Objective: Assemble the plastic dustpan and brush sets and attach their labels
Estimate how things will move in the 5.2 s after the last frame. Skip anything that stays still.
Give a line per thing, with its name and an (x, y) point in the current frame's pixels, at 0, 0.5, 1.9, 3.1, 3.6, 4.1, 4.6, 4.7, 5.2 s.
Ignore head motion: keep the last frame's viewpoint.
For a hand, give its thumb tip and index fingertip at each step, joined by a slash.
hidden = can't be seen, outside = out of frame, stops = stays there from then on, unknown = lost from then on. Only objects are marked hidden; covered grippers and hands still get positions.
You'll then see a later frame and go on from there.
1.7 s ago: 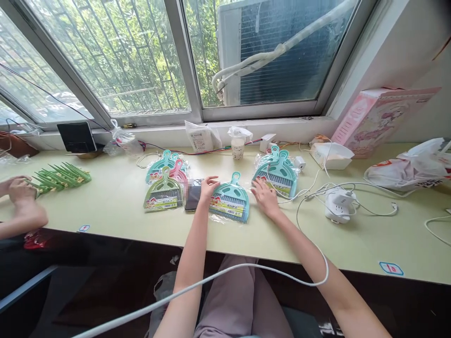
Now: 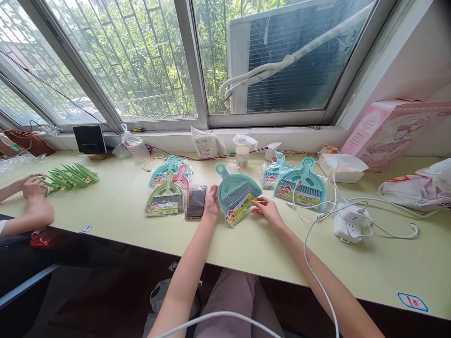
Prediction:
teal dustpan: (237, 192) (240, 199) (250, 193) (242, 198) (241, 203) (241, 201) stops
teal hand brush: (236, 191) (239, 197) (253, 192) hidden (272, 210) (268, 209) (267, 210) (265, 210) (262, 211)
colorful paper label: (240, 209) (244, 214) (288, 228) stops
clear plastic bag: (237, 195) (204, 180) (166, 195) stops
left hand: (217, 184)/(216, 189) (201, 181)/(202, 183) (247, 199)/(247, 190) (231, 186)/(235, 186) (235, 193)/(236, 186) (237, 190)/(239, 185) (236, 189)/(239, 189) stops
right hand: (249, 200)/(253, 203) (251, 201)/(258, 204) (256, 199)/(261, 184) unknown

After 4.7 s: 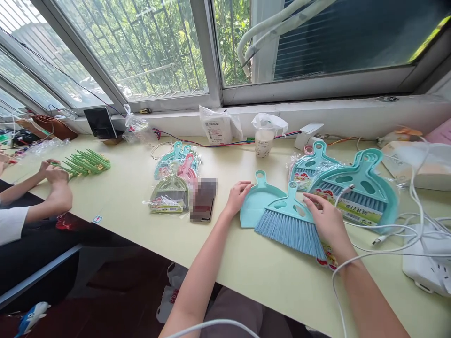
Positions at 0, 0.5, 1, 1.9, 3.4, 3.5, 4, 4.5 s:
teal dustpan: (258, 204) (256, 203) (275, 215) (277, 215) (274, 190) (274, 189) (275, 197) (279, 195)
teal hand brush: (290, 219) (287, 222) (280, 218) (278, 216) (274, 189) (274, 188) (275, 195) (279, 193)
colorful paper label: (327, 259) (327, 259) (327, 259) (327, 259) (278, 205) (277, 204) (280, 212) (286, 208)
clear plastic bag: (170, 190) (170, 190) (170, 190) (170, 190) (170, 190) (170, 190) (170, 190) (168, 181)
left hand: (251, 186)/(256, 187) (255, 189)/(257, 189) (276, 206)/(277, 194) (275, 201)/(278, 195) (273, 204)/(258, 181) (271, 204)/(257, 181) (253, 200)/(243, 179) (170, 188)/(174, 183)
right hand: (305, 198)/(302, 197) (297, 204)/(296, 206) (292, 202)/(292, 195) (286, 203)/(288, 203) (270, 211)/(281, 221) (272, 210)/(282, 220) (275, 210)/(274, 203) (277, 209)/(280, 202)

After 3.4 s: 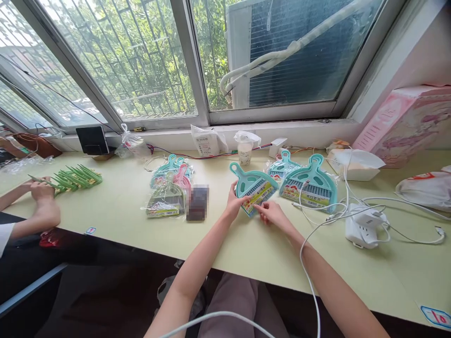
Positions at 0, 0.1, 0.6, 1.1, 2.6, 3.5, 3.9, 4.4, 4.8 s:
teal dustpan: (254, 187) (253, 186) (254, 191) (258, 190) (259, 186) (265, 181) (270, 181) (261, 183) (263, 187)
teal hand brush: (254, 186) (253, 185) (254, 189) (258, 188) (258, 184) (266, 179) (270, 179) (261, 181) (263, 184)
colorful paper label: (257, 197) (256, 196) (258, 201) (263, 199) (265, 195) (271, 192) (276, 190) (267, 198) (268, 200)
clear plastic bag: (166, 196) (166, 196) (166, 196) (166, 187) (230, 176) (258, 177) (266, 177) (260, 180) (262, 183)
left hand: (253, 197)/(241, 181) (251, 196)/(241, 181) (238, 194)/(230, 180) (169, 192)/(171, 189) (234, 179)/(225, 170) (253, 190)/(236, 179) (268, 203)/(246, 185) (259, 196)/(252, 182) (262, 204)/(257, 187)
right hand: (252, 203)/(261, 211) (253, 203)/(262, 210) (255, 201)/(255, 198) (257, 200)/(259, 196) (259, 198)/(261, 193) (264, 196)/(266, 188) (270, 192)/(271, 187) (268, 192)/(262, 191) (278, 185)/(264, 188)

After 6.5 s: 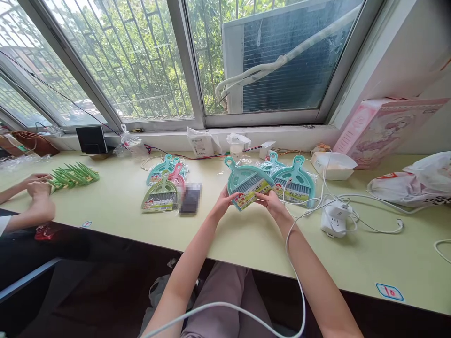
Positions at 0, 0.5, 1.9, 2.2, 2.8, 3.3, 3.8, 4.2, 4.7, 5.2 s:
teal dustpan: (247, 182) (247, 183) (237, 185) (241, 187) (242, 184) (246, 184) (246, 181) (243, 181) (242, 184) (241, 185)
teal hand brush: (247, 181) (247, 181) (237, 183) (241, 185) (242, 182) (245, 182) (246, 179) (244, 179) (243, 182) (241, 182)
colorful paper label: (252, 193) (250, 191) (237, 192) (242, 195) (243, 192) (247, 193) (246, 190) (243, 190) (243, 192) (241, 194)
clear plastic bag: (247, 183) (247, 184) (237, 186) (241, 188) (241, 185) (246, 186) (245, 183) (243, 183) (242, 186) (241, 187)
left hand: (239, 193)/(237, 182) (241, 195)/(236, 181) (229, 194)/(230, 191) (233, 198)/(234, 191) (235, 198)/(235, 186) (236, 196)/(232, 180) unknown

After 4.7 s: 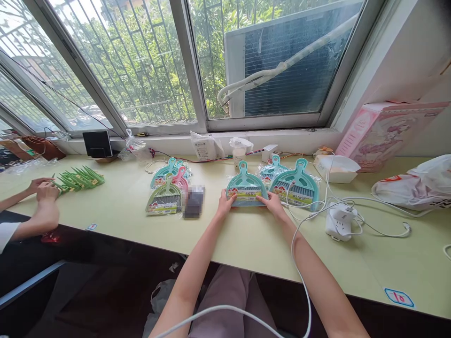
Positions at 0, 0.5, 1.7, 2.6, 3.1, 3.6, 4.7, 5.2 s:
teal dustpan: (246, 187) (245, 189) (229, 186) (219, 186) stops
teal hand brush: (246, 185) (244, 186) (229, 183) (220, 183) stops
colorful paper label: (247, 195) (244, 197) (230, 190) (217, 192) stops
clear plastic bag: (246, 189) (244, 190) (229, 187) (222, 188) stops
green dustpan: (164, 198) (164, 198) (164, 198) (165, 200) (161, 196) (246, 175) (249, 184) (242, 188)
green hand brush: (165, 195) (165, 195) (165, 195) (166, 197) (161, 194) (245, 173) (248, 182) (241, 187)
colorful paper label: (162, 207) (162, 207) (162, 207) (165, 209) (160, 203) (247, 187) (251, 194) (244, 197)
clear plastic bag: (163, 201) (163, 201) (163, 201) (165, 203) (160, 199) (246, 179) (248, 187) (241, 189)
left hand: (239, 193)/(232, 191) (235, 195)/(230, 192) (218, 189)/(217, 186) (158, 203)/(148, 203) (144, 190)/(144, 191) (231, 179)/(229, 176) unknown

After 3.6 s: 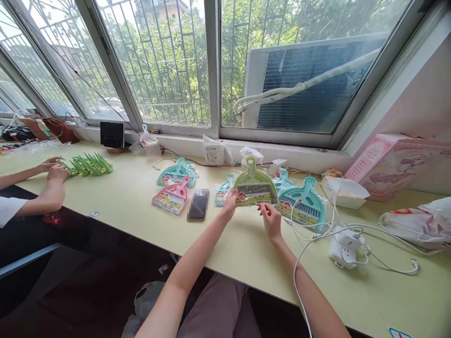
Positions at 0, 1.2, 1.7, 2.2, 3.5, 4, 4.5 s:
green dustpan: (254, 185) (255, 194) (249, 197) (246, 202) (241, 192) (251, 200) (251, 201)
green hand brush: (254, 183) (255, 192) (248, 196) (245, 202) (242, 193) (250, 203) (255, 204)
colorful paper label: (254, 197) (256, 205) (250, 206) (250, 212) (254, 218) (260, 234) (260, 234)
clear plastic bag: (254, 189) (255, 197) (248, 198) (242, 201) (170, 197) stops
right hand: (262, 204)/(257, 206) (262, 205)/(265, 206) (257, 207)/(258, 206) (257, 210)/(256, 208) (253, 219)/(248, 213) (254, 209)/(257, 196) (257, 207)/(258, 195)

